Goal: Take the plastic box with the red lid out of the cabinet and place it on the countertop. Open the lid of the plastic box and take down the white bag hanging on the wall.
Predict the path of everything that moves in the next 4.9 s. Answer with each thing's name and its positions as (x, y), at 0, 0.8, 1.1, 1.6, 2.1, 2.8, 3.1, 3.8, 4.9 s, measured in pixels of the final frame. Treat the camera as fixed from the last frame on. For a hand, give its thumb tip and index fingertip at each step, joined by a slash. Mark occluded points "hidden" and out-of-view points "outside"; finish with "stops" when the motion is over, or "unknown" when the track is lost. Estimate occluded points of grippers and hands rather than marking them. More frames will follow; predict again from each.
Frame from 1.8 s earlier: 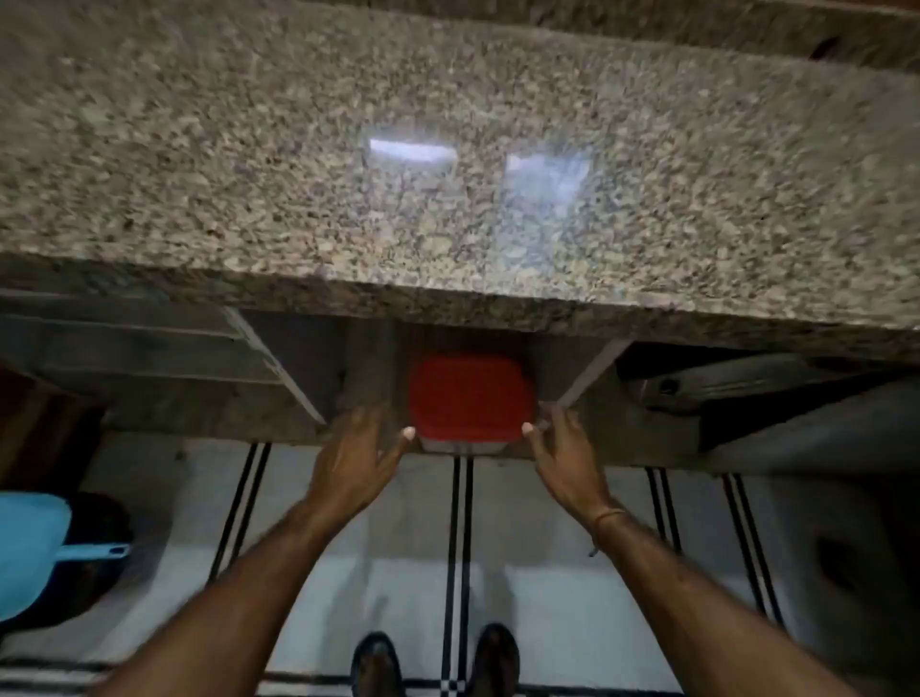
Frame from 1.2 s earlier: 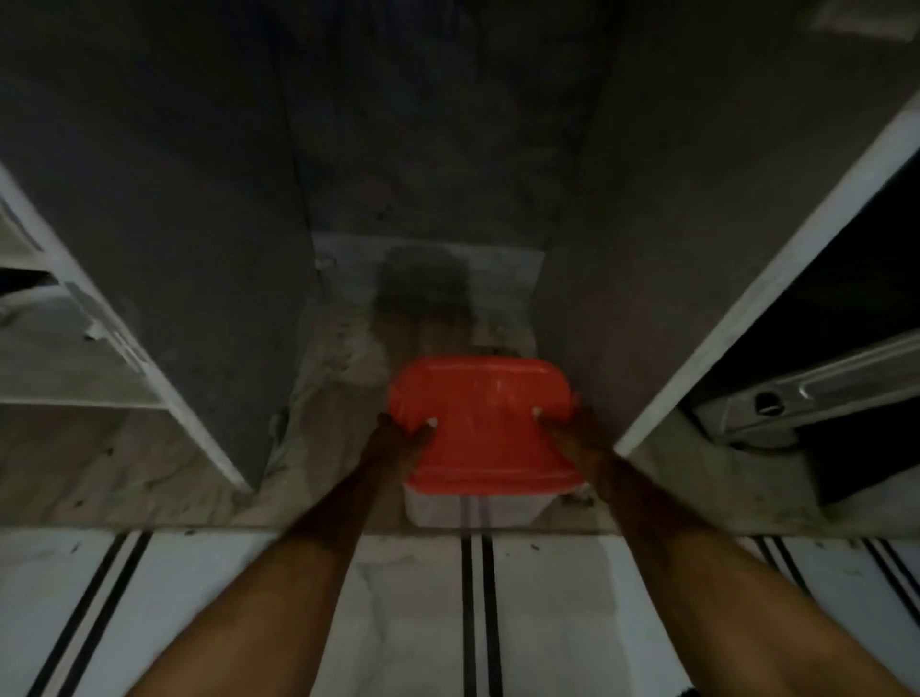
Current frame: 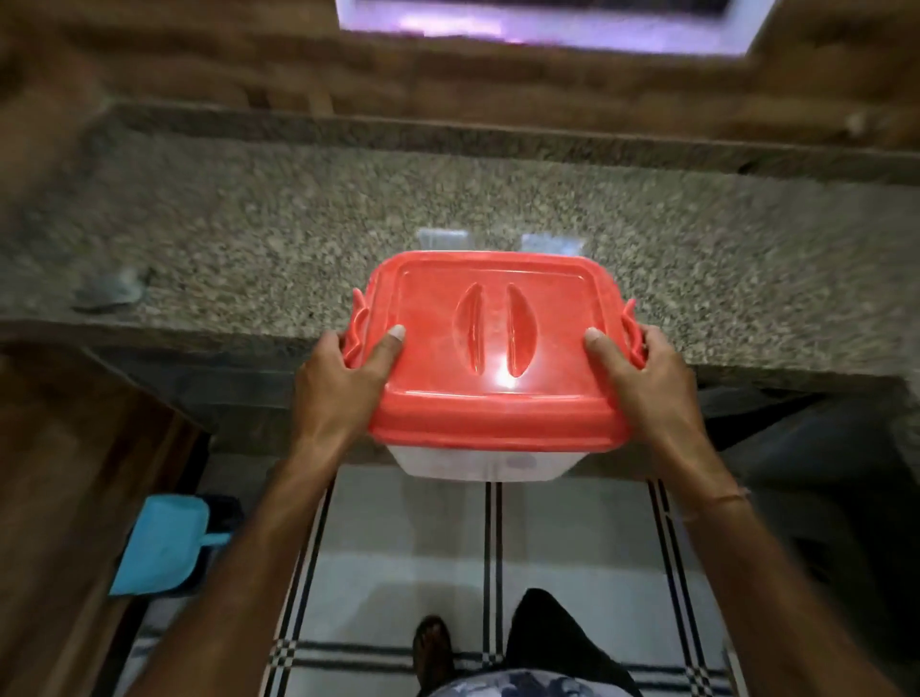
translucent plastic box: (490, 401) (591, 204) (581, 201) (570, 191) stops
red plastic lid: (494, 348) (590, 169) (579, 172) (566, 187) (565, 190) (682, 161) (723, 252) (633, 305) (668, 283)
left hand: (394, 330)/(368, 342) (526, 137)/(503, 168) (507, 118)/(501, 177) (467, 165)/(486, 195) (519, 130)/(488, 131) (662, 48)/(614, 55) (721, 155)/(664, 132) (707, 169)/(659, 133) (448, 70)/(378, 61)
right hand: (591, 333)/(610, 333) (662, 142)/(661, 168) (667, 137)/(652, 180) (672, 167)/(649, 182) (665, 130)/(657, 145) (760, 131)/(759, 141) (816, 206)/(822, 208) (733, 250)/(745, 257) (479, 47)/(477, 36)

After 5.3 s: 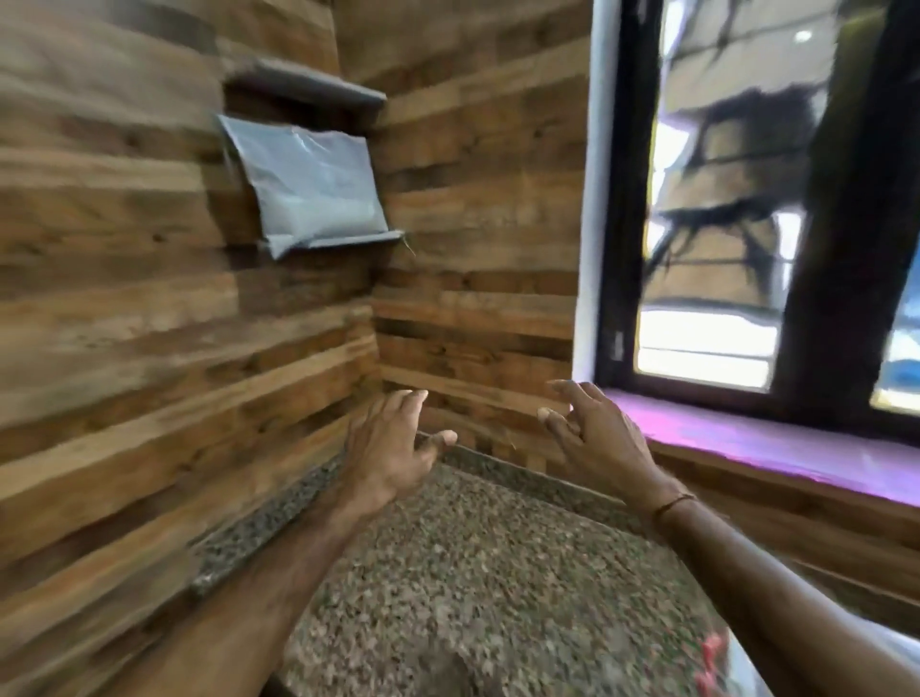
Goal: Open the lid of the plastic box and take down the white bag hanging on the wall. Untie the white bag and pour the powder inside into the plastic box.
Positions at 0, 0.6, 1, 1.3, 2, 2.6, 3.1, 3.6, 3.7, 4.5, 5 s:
white zip bag: (313, 187) (313, 187) (317, 206) (318, 212) (372, 255) (512, 577) (485, 654) (483, 641) (485, 640) (483, 671) (517, 668)
left hand: (454, 432)/(423, 391) (324, 202)/(300, 174) (296, 149)/(271, 123) (288, 140)/(276, 134) (338, 179)/(312, 184) (480, 518)/(445, 520) (416, 597)/(392, 593) (392, 561)/(389, 560) (397, 589)/(399, 583) (486, 612)/(476, 589) (503, 609)/(479, 604)
right hand: (541, 411)/(546, 389) (376, 208)/(385, 194) (328, 151)/(328, 126) (324, 152)/(313, 129) (402, 180)/(433, 188) (573, 507)/(577, 509) (547, 584)/(541, 584) (400, 592)/(409, 603) (399, 588)/(409, 602) (523, 575)/(530, 586) (638, 554)/(640, 570)

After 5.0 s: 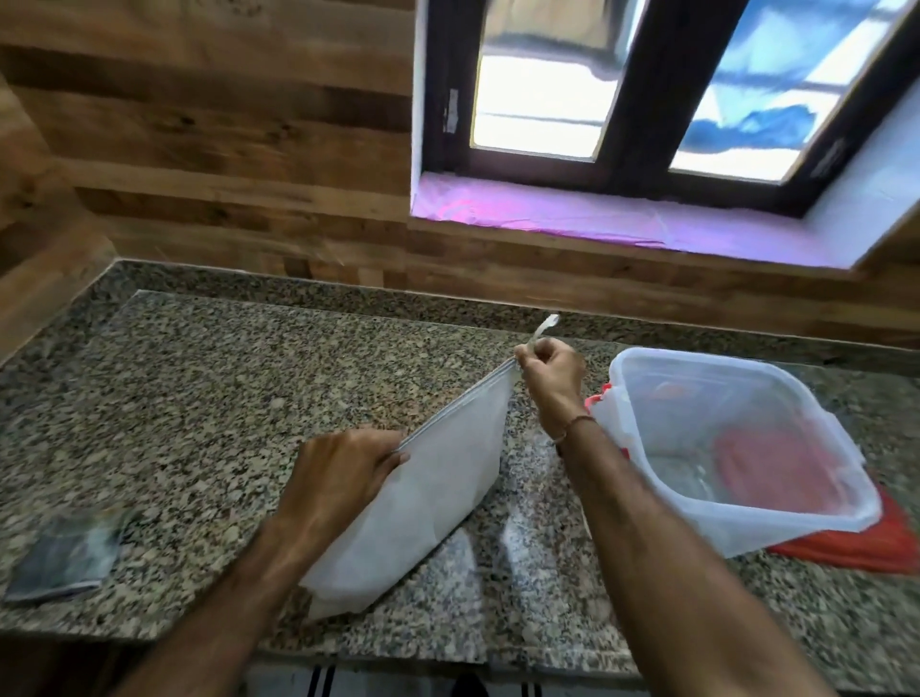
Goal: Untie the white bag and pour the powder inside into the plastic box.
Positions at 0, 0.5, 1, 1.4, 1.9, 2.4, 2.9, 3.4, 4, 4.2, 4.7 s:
white zip bag: (424, 492) (405, 488) (395, 471) (400, 474) (413, 495) (407, 524) (398, 531) (395, 458) (732, 326) (761, 375) (750, 405)
left hand: (406, 452)/(378, 461) (345, 484)/(320, 450) (285, 532)/(274, 521) (268, 515)/(277, 510) (228, 513)/(278, 528) (267, 515)/(304, 544) (345, 524)/(326, 525) (330, 473)/(332, 464) (696, 311)/(655, 283) (729, 388)/(698, 342) (669, 355)/(617, 325)
right hand: (518, 347)/(523, 362) (485, 387)/(490, 400) (481, 418)/(480, 418) (493, 409)/(498, 425) (507, 396)/(503, 436) (491, 457)/(498, 465) (442, 474)/(449, 463) (469, 415)/(464, 412) (830, 283)/(825, 277) (818, 364)/(841, 356) (856, 355)/(861, 372)

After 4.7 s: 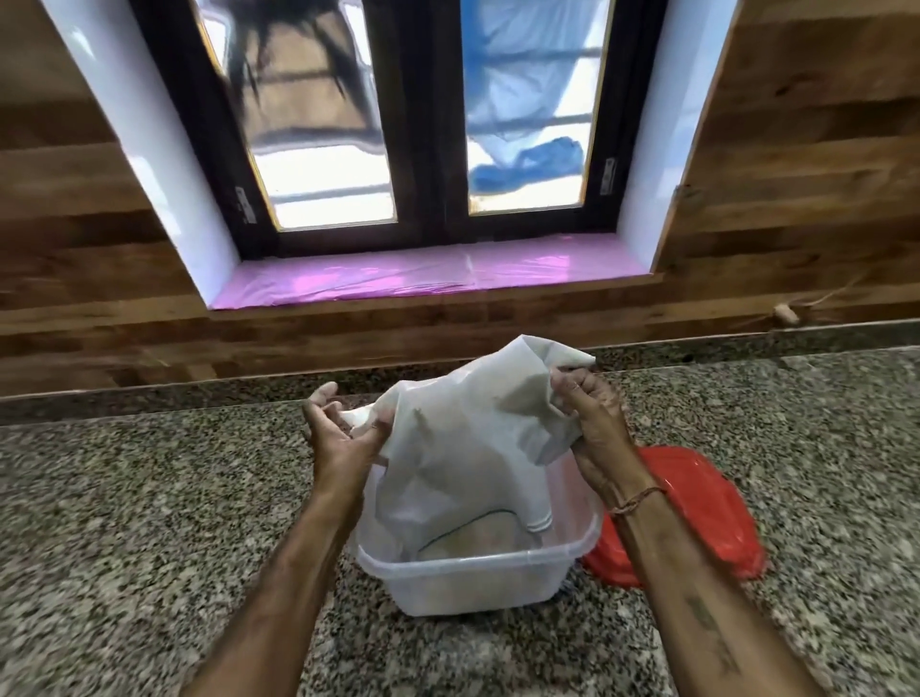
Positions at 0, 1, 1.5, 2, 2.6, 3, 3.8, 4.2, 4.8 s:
white zip bag: (467, 446) (460, 453) (459, 458) (463, 461) (467, 441) (468, 434) (469, 445) (460, 449) (476, 429)
left hand: (388, 409)/(341, 388) (354, 433)/(350, 411) (338, 408)/(335, 407) (367, 387)/(372, 388) (452, 351)/(444, 371) (429, 351)/(421, 377) (479, 359)/(441, 378) (377, 403)/(366, 405) (437, 430)/(428, 395)
right hand: (550, 375)/(559, 391) (547, 384)/(558, 375) (564, 390)/(580, 386) (554, 393)/(551, 395) (540, 409)/(537, 395) (536, 398)/(555, 409) (529, 357)/(546, 359) (534, 362)/(544, 365) (463, 338)/(473, 336)

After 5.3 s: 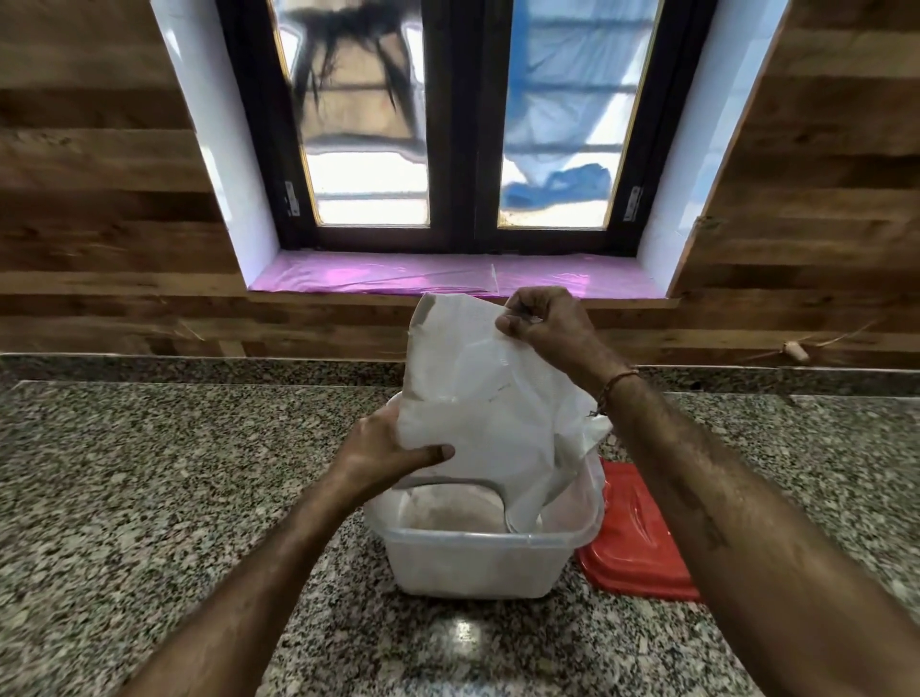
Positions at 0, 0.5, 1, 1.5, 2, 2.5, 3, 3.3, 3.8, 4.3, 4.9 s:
white zip bag: (492, 405) (487, 420) (480, 432) (472, 429) (474, 415) (489, 419) (482, 415) (480, 405) (468, 410) (482, 407) (482, 396)
left hand: (451, 450)/(429, 410) (424, 334)/(438, 331) (396, 341)/(407, 351) (421, 351)/(414, 359) (382, 363)/(373, 377) (394, 362)/(383, 371) (483, 340)/(466, 335) (470, 327)/(454, 335) (467, 318)/(451, 327) (452, 327)/(411, 335) (406, 414)/(400, 400)
right hand: (497, 321)/(503, 324) (479, 340)/(492, 343) (470, 356)/(473, 360) (456, 365)/(472, 353) (572, 381)/(580, 361) (571, 376)/(569, 351) (566, 372)/(565, 371) (544, 422)/(552, 408) (549, 436)/(557, 429) (572, 427)/(562, 414) (560, 411)/(559, 402)

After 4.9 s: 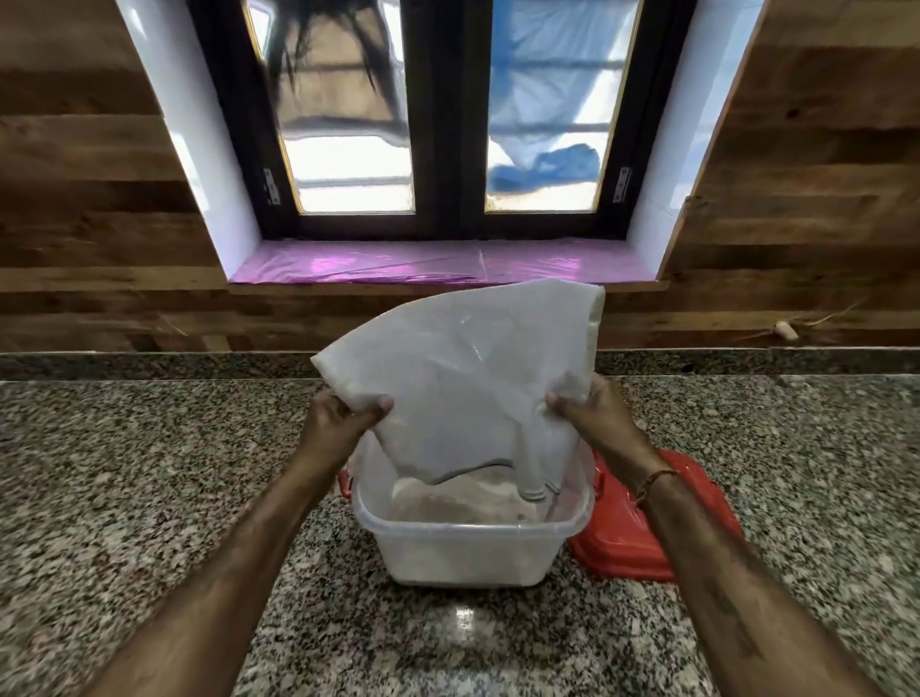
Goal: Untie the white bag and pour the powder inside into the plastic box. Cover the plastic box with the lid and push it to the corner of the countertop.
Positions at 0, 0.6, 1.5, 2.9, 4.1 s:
red plastic lid: (651, 513) (651, 513) (651, 513) (651, 513) (652, 489)
white zip bag: (467, 385) (475, 372) (226, 461) (199, 527) (199, 527)
left hand: (391, 406)/(385, 391) (377, 376)/(380, 366) (97, 484)/(95, 480) (416, 399)/(397, 361) (632, 459)/(577, 386)
right hand: (548, 398)/(547, 389) (549, 409)/(551, 397) (275, 447)/(270, 446) (489, 386)/(507, 355) (719, 486)/(727, 485)

